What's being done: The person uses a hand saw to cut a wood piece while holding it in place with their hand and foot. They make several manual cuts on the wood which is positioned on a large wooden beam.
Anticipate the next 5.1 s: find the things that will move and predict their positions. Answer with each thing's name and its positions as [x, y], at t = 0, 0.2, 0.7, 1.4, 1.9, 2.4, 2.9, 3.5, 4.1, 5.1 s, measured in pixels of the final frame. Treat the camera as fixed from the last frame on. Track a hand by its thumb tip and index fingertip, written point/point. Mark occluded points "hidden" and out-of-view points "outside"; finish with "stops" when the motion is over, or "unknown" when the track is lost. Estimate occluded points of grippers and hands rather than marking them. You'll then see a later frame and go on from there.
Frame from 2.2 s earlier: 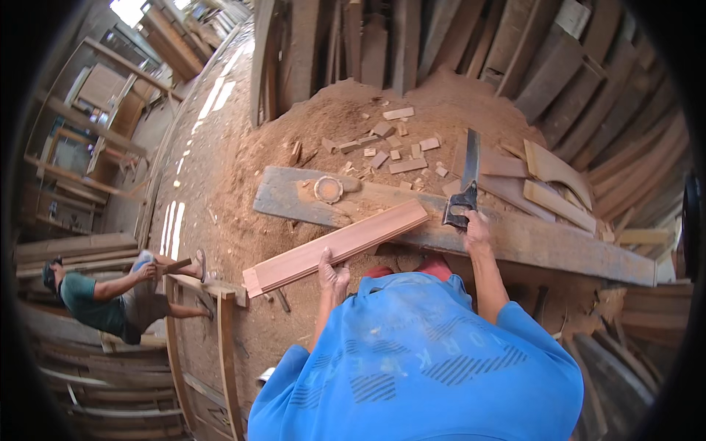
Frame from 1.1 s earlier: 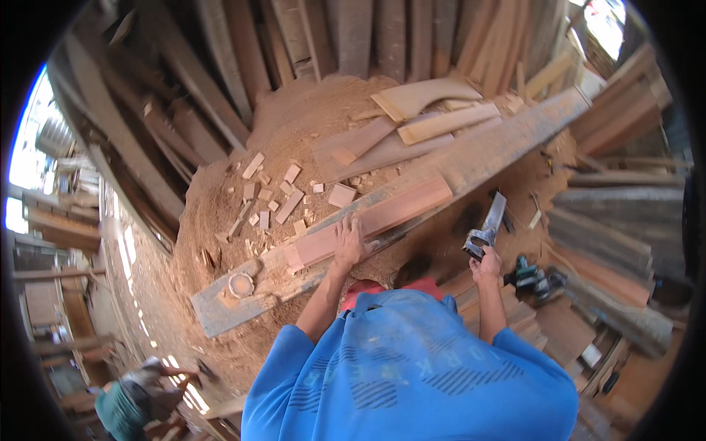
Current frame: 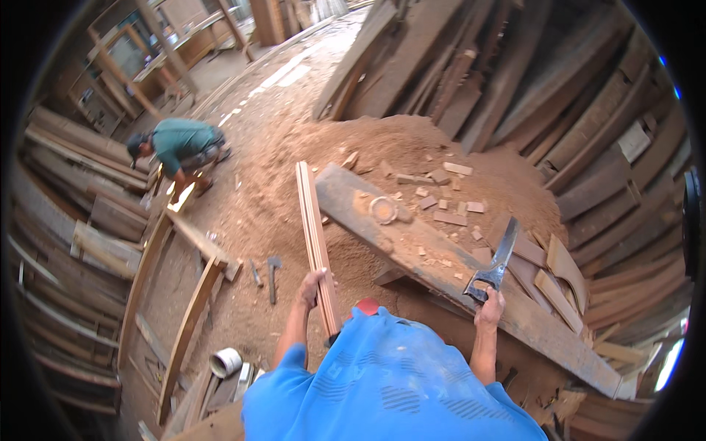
hand saw with black handle: [498, 263] [477, 248] [444, 228] [442, 247] [437, 244] [435, 222] [440, 207] [464, 159] [463, 154] [478, 232]
reddish grooved wood plank: [317, 251] [286, 283] [296, 322] [311, 313] [301, 312] [291, 310] [282, 236] [386, 246] [393, 244] [311, 232]
left hand: [323, 270]/[329, 272] [269, 279]/[295, 275] [284, 314]/[300, 314] [319, 331]/[299, 317] [349, 348]/[346, 349] [299, 325]/[295, 317] [324, 277]/[314, 248] [389, 295]/[386, 278] [391, 296]/[388, 278] [300, 230]/[310, 227]
right hand: [490, 287]/[488, 283] [474, 273]/[472, 270] [450, 255]/[448, 254] [451, 276]/[448, 274] [445, 270]/[441, 268] [445, 252]/[442, 251] [453, 248]/[450, 238] [440, 236]/[444, 202] [422, 230]/[428, 206] [494, 248]/[481, 243]

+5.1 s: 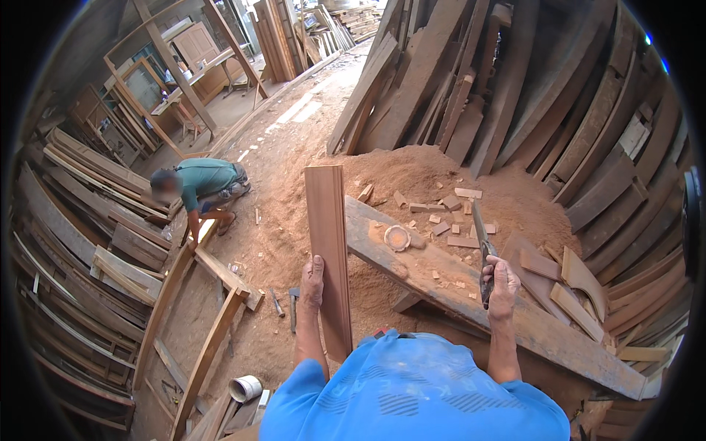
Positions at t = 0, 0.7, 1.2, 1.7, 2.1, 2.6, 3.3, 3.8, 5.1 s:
hand saw with black handle: [484, 249] [468, 245] [494, 254] [529, 301] [563, 376] [576, 417] [600, 410] [620, 370] [614, 328]
reddish grooved wood plank: [330, 259] [334, 267] [352, 263] [433, 281] [492, 309] [526, 333] [544, 339] [566, 338] [557, 343]
left hand: [319, 258]/[328, 255] [319, 267]/[334, 266] [343, 259]/[343, 261] [430, 282]/[422, 286] [495, 311]/[476, 303] [532, 337]/[514, 327] [553, 343]/[545, 324] [589, 349]/[585, 341] [619, 310]/[620, 312]
right hand: [500, 262]/[488, 260] [484, 267]/[479, 252] [494, 289]/[496, 270] [519, 326]/[518, 324] [551, 390]/[550, 388] [558, 433]/[558, 430] [592, 419]/[590, 418] [615, 389]/[613, 385] [614, 347]/[610, 346]

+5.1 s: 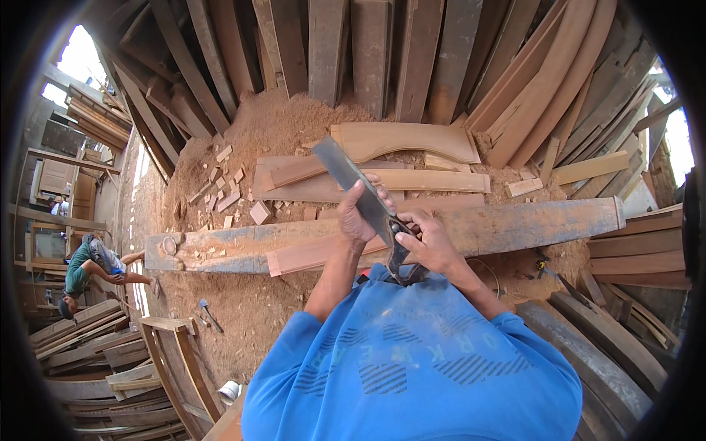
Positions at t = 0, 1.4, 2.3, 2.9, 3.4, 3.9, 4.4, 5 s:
hand saw with black handle: [372, 209] [427, 176] [407, 172] [399, 151] [424, 183] [412, 169] [425, 173] [437, 172]
reddish grooved wood plank: [336, 250] [336, 250] [336, 250] [336, 250] [336, 250] [336, 250] [351, 245] [348, 239]
left hand: [357, 182]/[373, 180] [356, 212]/[363, 216] [402, 292]/[401, 290] [401, 281]/[403, 287] [418, 295]/[424, 307] [328, 384]/[331, 381] [339, 281]/[337, 277] [340, 230]/[337, 226]
right hand: [397, 235]/[402, 231] [459, 197]/[447, 188] [441, 179]/[431, 185] [447, 169]/[428, 172] [450, 200]/[446, 206] [438, 182]/[439, 193] [460, 184]/[450, 182] [469, 192]/[458, 180]

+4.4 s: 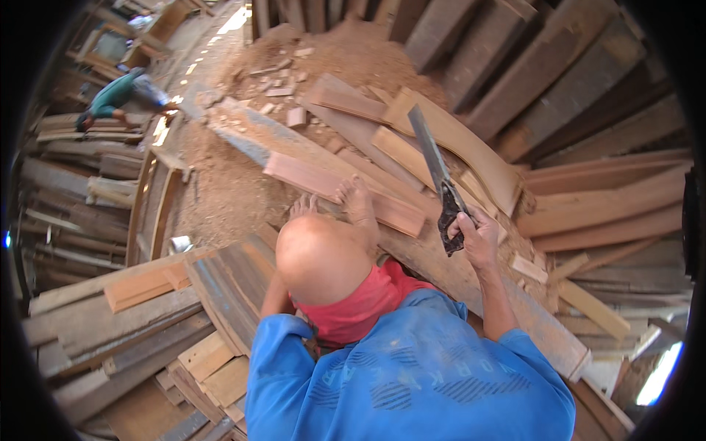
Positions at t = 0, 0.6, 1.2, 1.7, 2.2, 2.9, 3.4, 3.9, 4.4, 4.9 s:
hand saw with black handle: [441, 182] [455, 191] [433, 193] [391, 132] [449, 106] [458, 196] [449, 195] [450, 163] [440, 182] [432, 180]
reddish grooved wood plank: [344, 193] [344, 187] [319, 179] stops
left hand: [306, 212]/[309, 208] [339, 173]/[341, 169] [385, 207]/[384, 205] [390, 103]/[397, 98] [422, 18]/[448, 34] [502, 122]/[493, 167] [497, 122]/[490, 162] [471, 77]/[480, 124] [482, 112]/[469, 156] [474, 91]/[477, 139]
right hand: [462, 215]/[457, 207] [466, 229]/[468, 212] [460, 217]/[454, 210] [410, 152]/[407, 162] [448, 110]/[424, 123] [456, 211]/[432, 223] [452, 205]/[426, 215] [453, 176]/[429, 181] [437, 185]/[416, 198] [440, 176]/[417, 185]

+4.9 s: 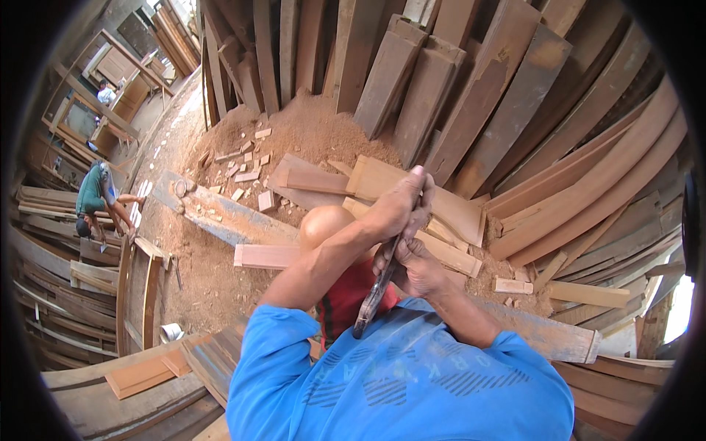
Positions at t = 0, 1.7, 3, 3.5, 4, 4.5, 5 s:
hand saw with black handle: [395, 248] [345, 178] [403, 233] [414, 232] [364, 205] [356, 209] [354, 208]
left hand: [414, 165]/[424, 205] [290, 136]/[312, 132] [400, 219]/[416, 226] [412, 213]/[425, 222] [347, 187]/[372, 177] [352, 189]/[366, 196] [349, 190]/[362, 199]
right hand: [401, 242]/[384, 254] [438, 195]/[417, 179] [425, 268]/[415, 249] [433, 263]/[423, 251] [413, 267]/[406, 263] [412, 264]/[410, 264] [413, 262]/[412, 261]

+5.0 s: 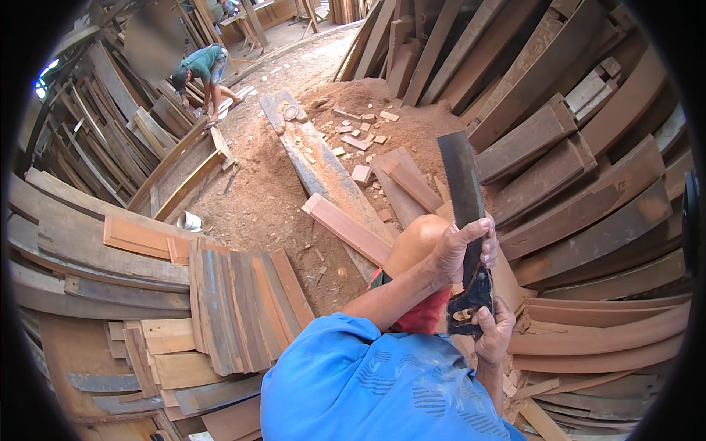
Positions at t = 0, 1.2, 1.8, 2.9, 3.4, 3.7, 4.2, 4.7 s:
hand saw with black handle: [471, 235] [467, 241] [479, 283] [459, 240] [540, 189] [561, 237] [562, 273] [553, 261]
left hand: [485, 219]/[487, 233] [470, 208]/[486, 218] [388, 188]/[394, 187] [471, 208]/[476, 199] [573, 140]/[600, 134] [603, 289]/[625, 241] [582, 342]/[627, 286] [589, 321]/[626, 269]
right hand: [481, 307]/[477, 306] [488, 309]/[480, 282] [480, 314]/[485, 298] [464, 273]/[459, 274] [525, 208]/[518, 208] [534, 248]/[526, 245] [541, 258]/[529, 244] [535, 258]/[524, 236]

